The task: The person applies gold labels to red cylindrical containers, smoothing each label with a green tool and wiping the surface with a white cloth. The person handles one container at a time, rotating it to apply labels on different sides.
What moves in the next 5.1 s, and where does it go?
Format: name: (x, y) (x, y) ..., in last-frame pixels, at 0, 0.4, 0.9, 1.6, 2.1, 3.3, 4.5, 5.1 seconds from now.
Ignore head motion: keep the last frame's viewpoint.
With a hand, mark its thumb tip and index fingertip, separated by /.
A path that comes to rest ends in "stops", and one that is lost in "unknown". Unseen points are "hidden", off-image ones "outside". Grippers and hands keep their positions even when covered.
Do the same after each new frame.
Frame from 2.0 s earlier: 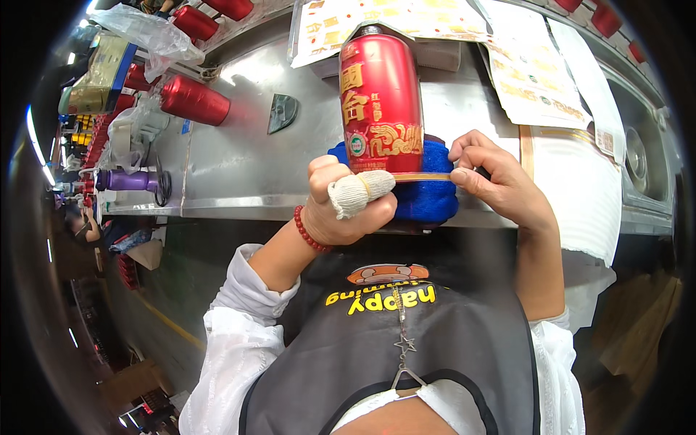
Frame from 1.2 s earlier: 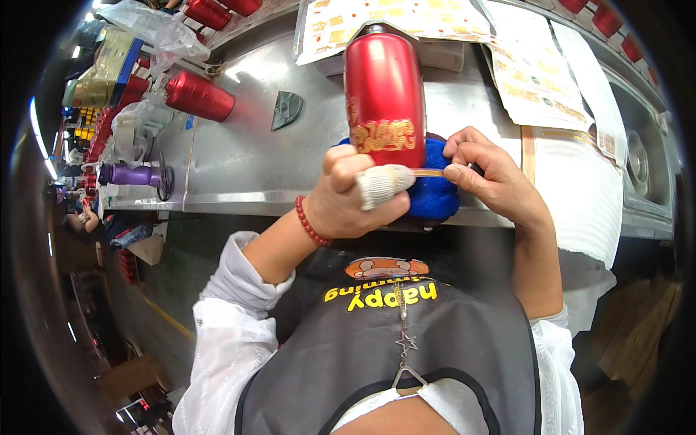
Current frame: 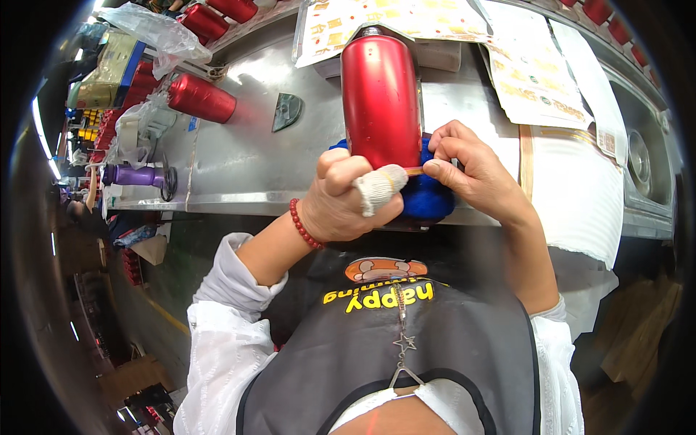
thin gold strip label: (413, 171) (412, 171) (396, 173) (398, 174) (393, 174) (408, 173) (381, 179) (381, 179)
left hand: (378, 199)/(392, 199) (407, 169)/(416, 124) (389, 168)/(344, 105) (392, 164)/(349, 98) (369, 161)/(334, 103) (374, 184)/(399, 184) (322, 176)/(327, 153) (321, 180)/(323, 156)
right hand: (426, 168)/(442, 171) (435, 162)/(441, 160) (427, 201)/(411, 169) (429, 201)/(405, 169) (428, 201)/(408, 171) (503, 155)/(509, 144) (608, 132)/(618, 138) (616, 130)/(616, 140)

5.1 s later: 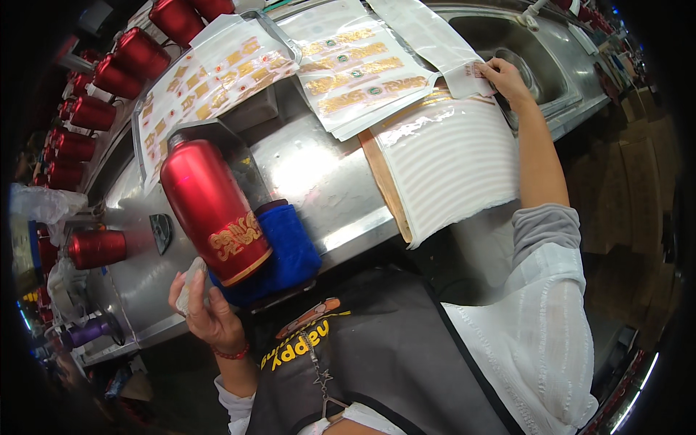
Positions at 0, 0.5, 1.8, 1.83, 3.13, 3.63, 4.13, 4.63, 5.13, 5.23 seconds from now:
red bottle: (214, 209) (214, 209) (223, 202) stops
square gold label with calligraphy: (475, 71) (484, 68) (165, 244) (168, 243) (169, 219) (167, 219) (168, 218) (168, 217) (172, 216) (173, 215)
left hand: (210, 289)/(198, 272) (214, 290)/(202, 273) (272, 263)/(193, 225) (273, 264)/(194, 225) (196, 193)/(188, 164) (203, 202)/(186, 170) (203, 205)/(186, 172) (205, 207)/(185, 173) (206, 212)/(183, 170) (206, 213)/(183, 170)
right hand: (475, 63)/(479, 72) (491, 59)/(494, 59) (203, 192)/(196, 179) (203, 191)/(197, 177) (237, 213)/(203, 178) (239, 222)/(207, 185) (239, 224)/(209, 188) (242, 222)/(209, 189) (268, 175)/(203, 176) (267, 179)/(204, 180)

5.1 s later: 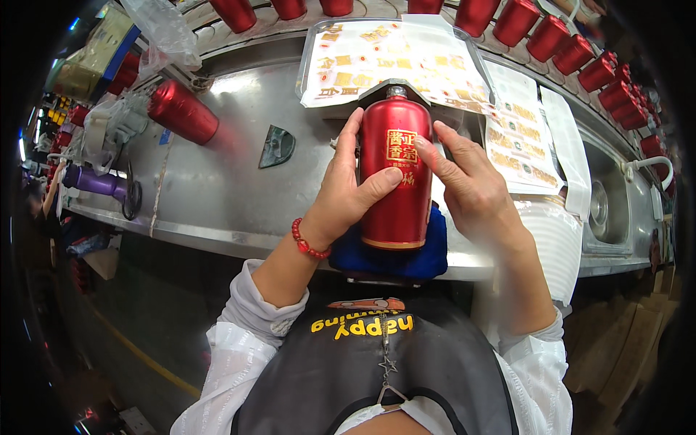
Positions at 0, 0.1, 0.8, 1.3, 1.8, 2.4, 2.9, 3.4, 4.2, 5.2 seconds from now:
red bottle: (396, 172) (395, 171) (380, 174) (384, 178) (391, 176) (413, 177) (453, 121) (247, 322) (223, 363) (198, 366)
red bottle: (288, 7) (288, 7) (288, 7) (288, 7) (288, 7) (288, 7) (514, 20) hidden hidden hidden
green scraper: hidden hidden (405, 145) (408, 196) (447, 130) (511, 179) hidden hidden hidden hidden
square gold label with calligraphy: (401, 154) (402, 155) (403, 156) (404, 155) (406, 152) (410, 164) (381, 171) (287, 304) hidden hidden
left hand: (398, 171)/(365, 114) (398, 172)/(364, 114) (391, 173)/(359, 106) (393, 250)/(361, 175) (394, 248)/(357, 174) (415, 191)/(434, 152) (388, 95)/(401, 113) (184, 289)/(202, 268) (224, 358)/(225, 364) (211, 296)/(202, 295)
right hand: (451, 179)/(418, 142) (446, 181)/(412, 144) (412, 142)/(425, 139) (410, 185)/(412, 170) (431, 158)/(438, 141) (508, 169)/(512, 153) outside unknown

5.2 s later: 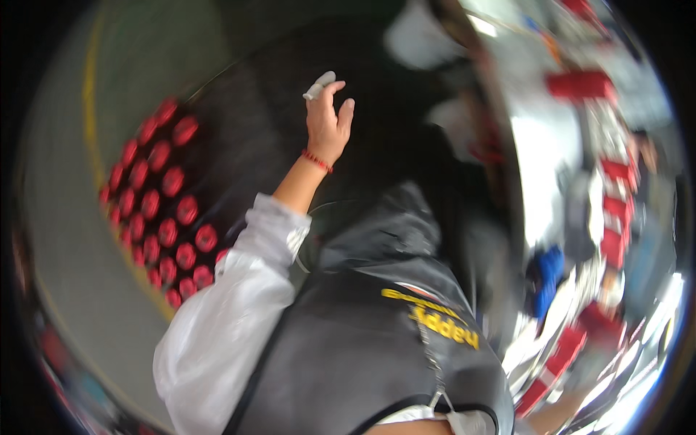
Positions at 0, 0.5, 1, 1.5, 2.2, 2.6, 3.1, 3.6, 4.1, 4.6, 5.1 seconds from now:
red bottle: hidden (555, 281) (562, 267) (568, 275) (571, 275) (572, 276) (578, 280) (565, 272) stops
green scraper: hidden (565, 298) (563, 284) hidden hidden hidden (599, 307) (586, 282) (586, 280) (585, 280) (577, 285)
gold label with two large characters: hidden hidden hidden (579, 239) (584, 241) (594, 287) (591, 297) (574, 272) stops
left hand: (349, 106)/(340, 89) (586, 292)/(579, 264) (586, 272)/(575, 248) (581, 265)/(576, 240) (579, 269)/(575, 240) (531, 293)/(570, 251) (539, 299)/(582, 265) (573, 281)/(578, 241) (581, 277)/(580, 243) (578, 279)/(579, 243) (582, 273)/(578, 243)
right hand: (608, 307)/(607, 300) (592, 284)/(580, 269) (583, 271)/(573, 258) (577, 243)/(578, 235) (591, 240)/(592, 242) (602, 290)/(602, 291) (600, 294)/(599, 294) (586, 269)/(586, 270) (587, 268)/(585, 270) (586, 268)/(584, 270) (587, 272)/(587, 263)

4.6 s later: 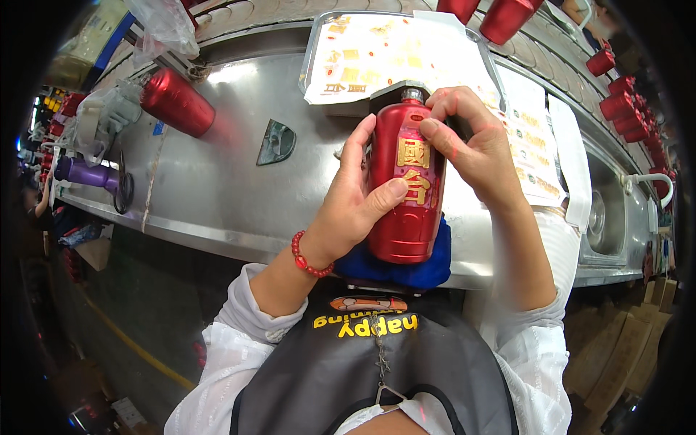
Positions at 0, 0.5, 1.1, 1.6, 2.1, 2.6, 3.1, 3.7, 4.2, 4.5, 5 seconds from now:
green scraper: (457, 129) (455, 156) (453, 185) (452, 185) (453, 186) (453, 179) (454, 178) (451, 156) stops
left hand: (407, 181)/(377, 122) (392, 171)/(376, 123) (404, 166)/(377, 115) (401, 131)/(388, 105) (408, 114)/(397, 105) (387, 114)/(392, 104) (389, 139)/(382, 106) (402, 144)/(383, 104) (405, 118)/(394, 104) stops
right hand: (422, 127)/(433, 124) (445, 114)/(438, 99) (423, 192)/(448, 131) (421, 194)/(448, 130) (419, 195)/(448, 131) (432, 184)/(448, 130) (436, 179)/(445, 130) (426, 150)/(438, 118) (423, 154)/(438, 119) unknown

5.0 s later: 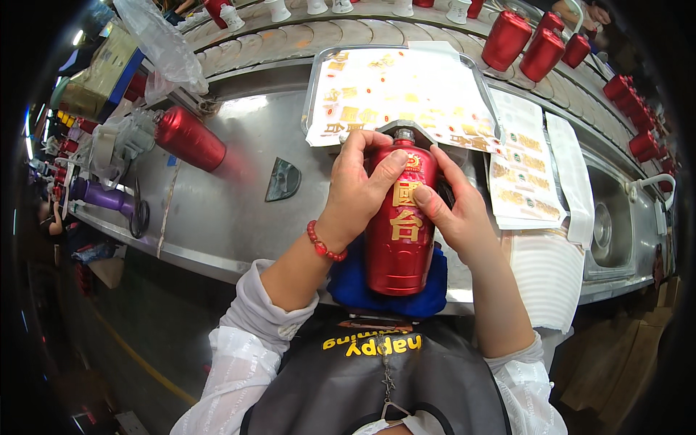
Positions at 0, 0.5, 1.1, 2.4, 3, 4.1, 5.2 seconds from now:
green scraper: (445, 195) (444, 195) (428, 141) hidden (439, 228) (440, 237) (440, 194)
gold label with two large characters: (407, 203) (406, 204) (408, 206) (408, 182) (404, 200) (403, 200) (410, 203)
left hand: (398, 156)/(388, 142) (401, 186)/(394, 154) (405, 233)/(413, 199) (403, 295)/(367, 211) (405, 295)/(386, 207) (412, 223)/(433, 185) (382, 179)/(386, 143)
right hand: (414, 192)/(432, 153) (414, 193)/(433, 152) (411, 134)/(412, 126) (397, 248)/(388, 233) (439, 206)/(438, 203) (444, 218)/(440, 216) (406, 181)/(429, 144)

